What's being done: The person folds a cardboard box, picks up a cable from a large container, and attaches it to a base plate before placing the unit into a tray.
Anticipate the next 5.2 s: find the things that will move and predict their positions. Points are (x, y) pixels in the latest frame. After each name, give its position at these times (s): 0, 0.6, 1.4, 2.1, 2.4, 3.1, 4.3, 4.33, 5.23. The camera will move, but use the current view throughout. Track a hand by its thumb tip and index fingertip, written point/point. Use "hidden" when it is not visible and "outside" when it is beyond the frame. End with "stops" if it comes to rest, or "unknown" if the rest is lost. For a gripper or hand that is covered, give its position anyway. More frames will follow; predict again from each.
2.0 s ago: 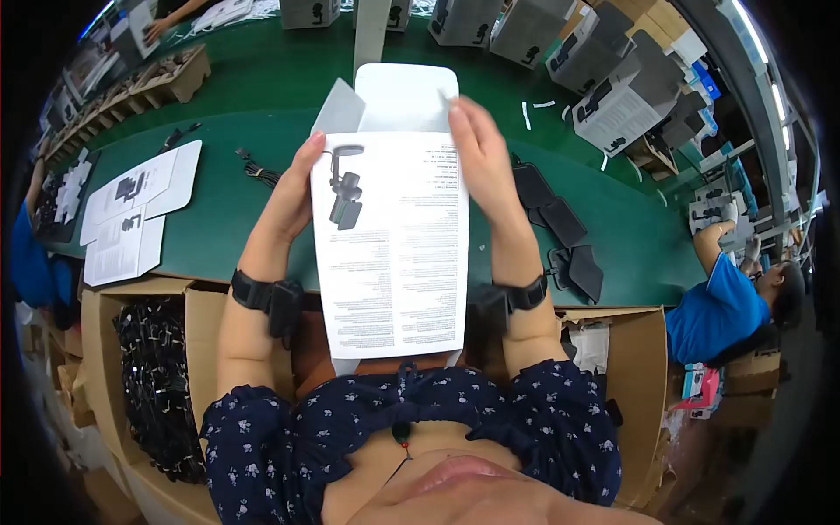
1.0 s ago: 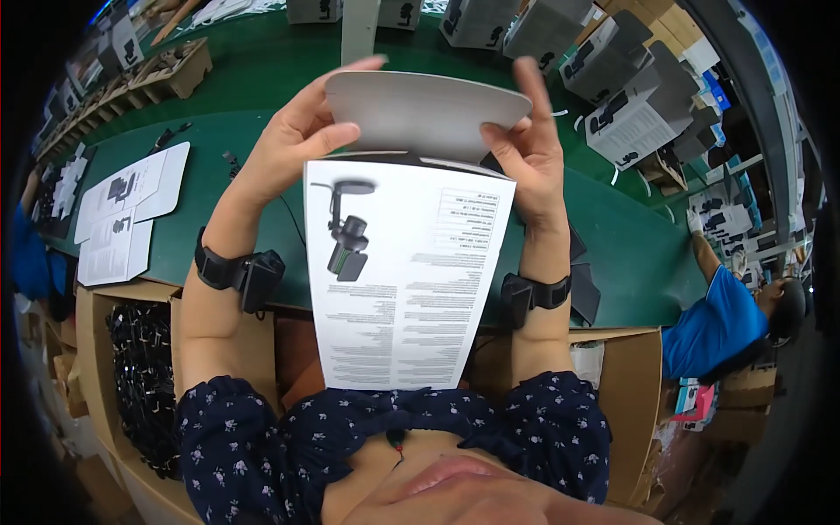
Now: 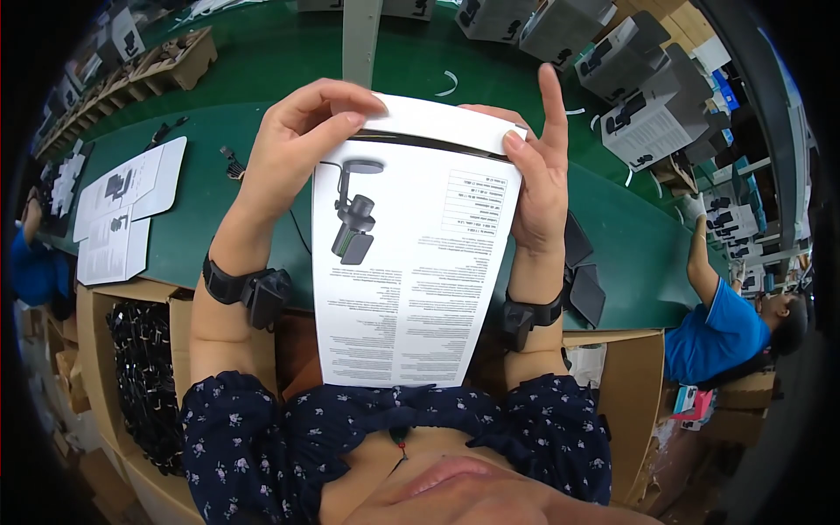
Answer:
white printed microphone box: (409, 249) (400, 256) (400, 261) (408, 244) (312, 130) (538, 34) (537, 69) stops
white printed microphone box: (126, 207) (126, 207) (126, 207) (126, 207) (126, 207) (126, 207) (128, 212) (123, 212) (182, 210)
left hand: (363, 120)/(380, 105) (324, 137)/(350, 117) (324, 143)/(351, 157) (312, 192)/(327, 153) unknown
right hand: (517, 135)/(516, 92) (537, 154)/(492, 146) (536, 164)/(491, 159) (563, 211)/(579, 194) (572, 294)/(535, 266) (623, 144)/(638, 113) (518, 79)/(516, 67) (473, 100)/(469, 82) (227, 87)/outside

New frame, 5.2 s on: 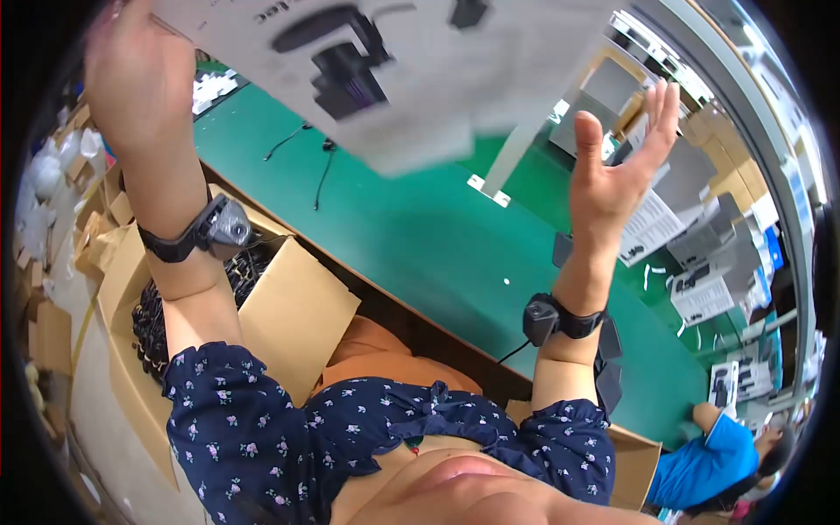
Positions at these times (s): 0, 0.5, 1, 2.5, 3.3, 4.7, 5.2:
white printed microphone box: (648, 220) (648, 220) (648, 220) (647, 204) (668, 229) stops
white printed microphone box: (355, 150) (503, 222) (569, 165) (469, 158) (476, 169) (563, 80) (539, 113)
right hand: (573, 113)/(665, 91) (581, 245)/(611, 236) (516, 116)/(516, 99) (605, 213)/(617, 212) (511, 211)/(492, 200) (471, 93)/(479, 84) (580, 111)/(576, 116)

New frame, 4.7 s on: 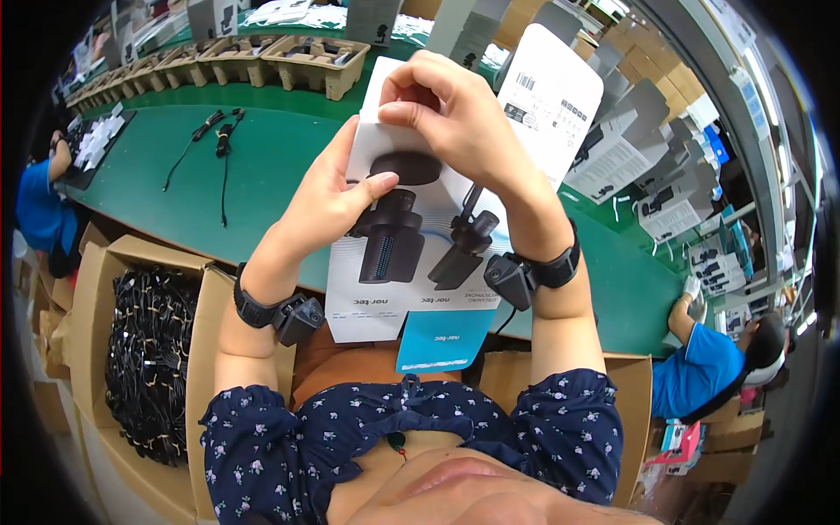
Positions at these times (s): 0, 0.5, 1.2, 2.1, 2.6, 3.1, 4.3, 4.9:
white printed microphone box: (433, 223) (420, 213) (401, 180) (441, 189) (462, 180) (445, 163) (396, 160) (294, 198)
white adhesive backing strip: hidden hidden hidden hidden hidden outside (583, 73) (498, 107)
left hand: (398, 174)/(390, 116) (363, 159)/(349, 101) (320, 143)/(315, 97) outside (459, 2)/outside (503, 5)/outside (340, 14)/(338, 0) (202, 36)/(223, 15)
right hand: (395, 111)/(400, 100) (503, 99)/(500, 103) (516, 27)/(524, 5) outside outside (541, 4)/outside (632, 92)/(630, 94) (455, 111)/(454, 104)

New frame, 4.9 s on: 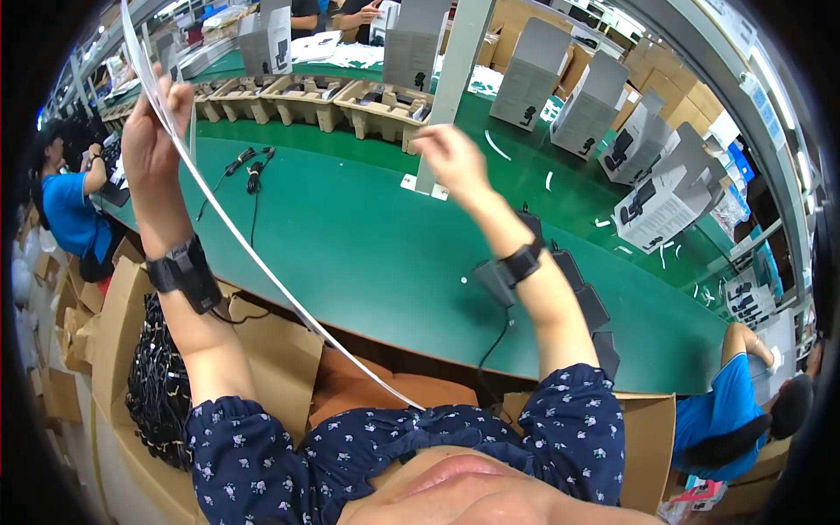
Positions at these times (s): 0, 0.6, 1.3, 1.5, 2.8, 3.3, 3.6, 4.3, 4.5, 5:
white printed microphone box: (236, 236) (378, 169) (415, 242) (422, 230) (379, 242) (385, 241) (398, 256) (383, 245) (399, 243) (397, 247)
left hand: (153, 82)/(167, 64) (170, 126)/(242, 87) (337, 192)/(335, 156) (326, 189)/(323, 150) (339, 158)/(360, 163) (343, 164)/(357, 150) (351, 164)/(364, 148) (319, 122)/(371, 146) (358, 135)/(352, 127) (368, 148)/(377, 122)
right hand: (432, 147)/(436, 140) (474, 160)/(468, 170) (421, 181)/(459, 176) (411, 176)/(455, 164) (438, 150)/(468, 130) (458, 167)/(463, 152) (470, 120)/(475, 128) (478, 119)/(460, 122) (473, 131)/(425, 158) (453, 151)/(454, 126)

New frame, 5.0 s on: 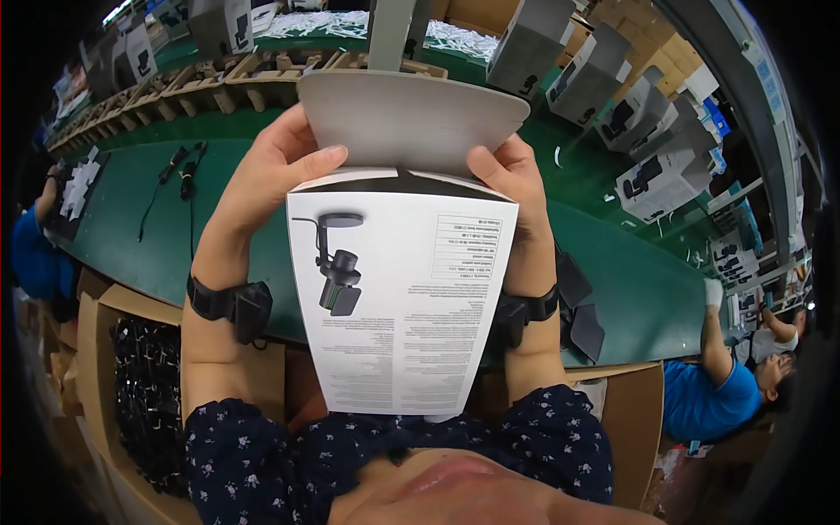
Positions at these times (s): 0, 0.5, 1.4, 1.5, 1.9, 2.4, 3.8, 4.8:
white printed microphone box: (400, 282) (375, 263) (367, 242) (367, 244) (372, 232) (369, 247) (361, 204) (395, 221)
left hand: (348, 152)/(354, 105) (321, 129)/(358, 77) (347, 138)/(358, 89) (345, 142)/(357, 101) (327, 173)/(342, 136) (341, 131)/(349, 110) (357, 161)/(376, 159) (343, 180)/(349, 153)
right hand: (468, 151)/(462, 109) (485, 149)/(476, 111) (478, 145)/(474, 136) (480, 149)/(473, 142) (517, 168)/(472, 151) (463, 137)/(442, 130) (491, 154)/(452, 155) (475, 180)/(460, 179)

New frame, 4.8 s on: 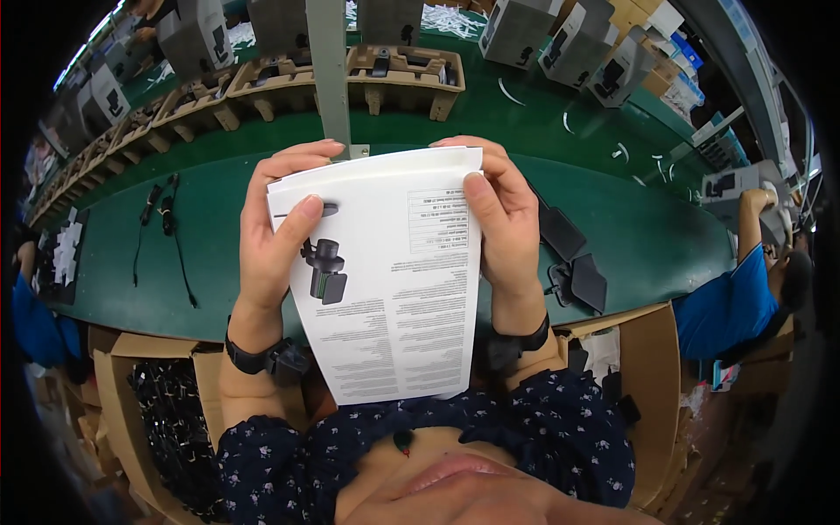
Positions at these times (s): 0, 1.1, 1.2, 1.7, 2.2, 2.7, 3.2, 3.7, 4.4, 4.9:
white printed microphone box: (387, 276) hidden hidden outside (603, 75) (575, 99) (601, 97) stops
bundled black USB cable: (168, 213) (168, 213) (168, 213) (168, 213) (168, 213) (168, 213) (220, 227) (394, 230) (398, 257) (405, 159)
flat black base plate: hidden hidden hidden hidden (462, 170) (462, 170) (475, 177) (486, 90) (505, 60) (506, 48)
left hand: (322, 201)/(324, 167) (270, 411)/(257, 250) (267, 446)/(241, 263) unknown
right hand: (477, 174)/(459, 174) (572, 378)/(605, 335) (600, 375)/(640, 333) (539, 218)/(525, 152) (600, 95)/(618, 78) (608, 98)/(611, 72) (472, 202)/(472, 155) (502, 92)/(508, 79) (493, 60)/(493, 50) (413, 191)/(416, 174)

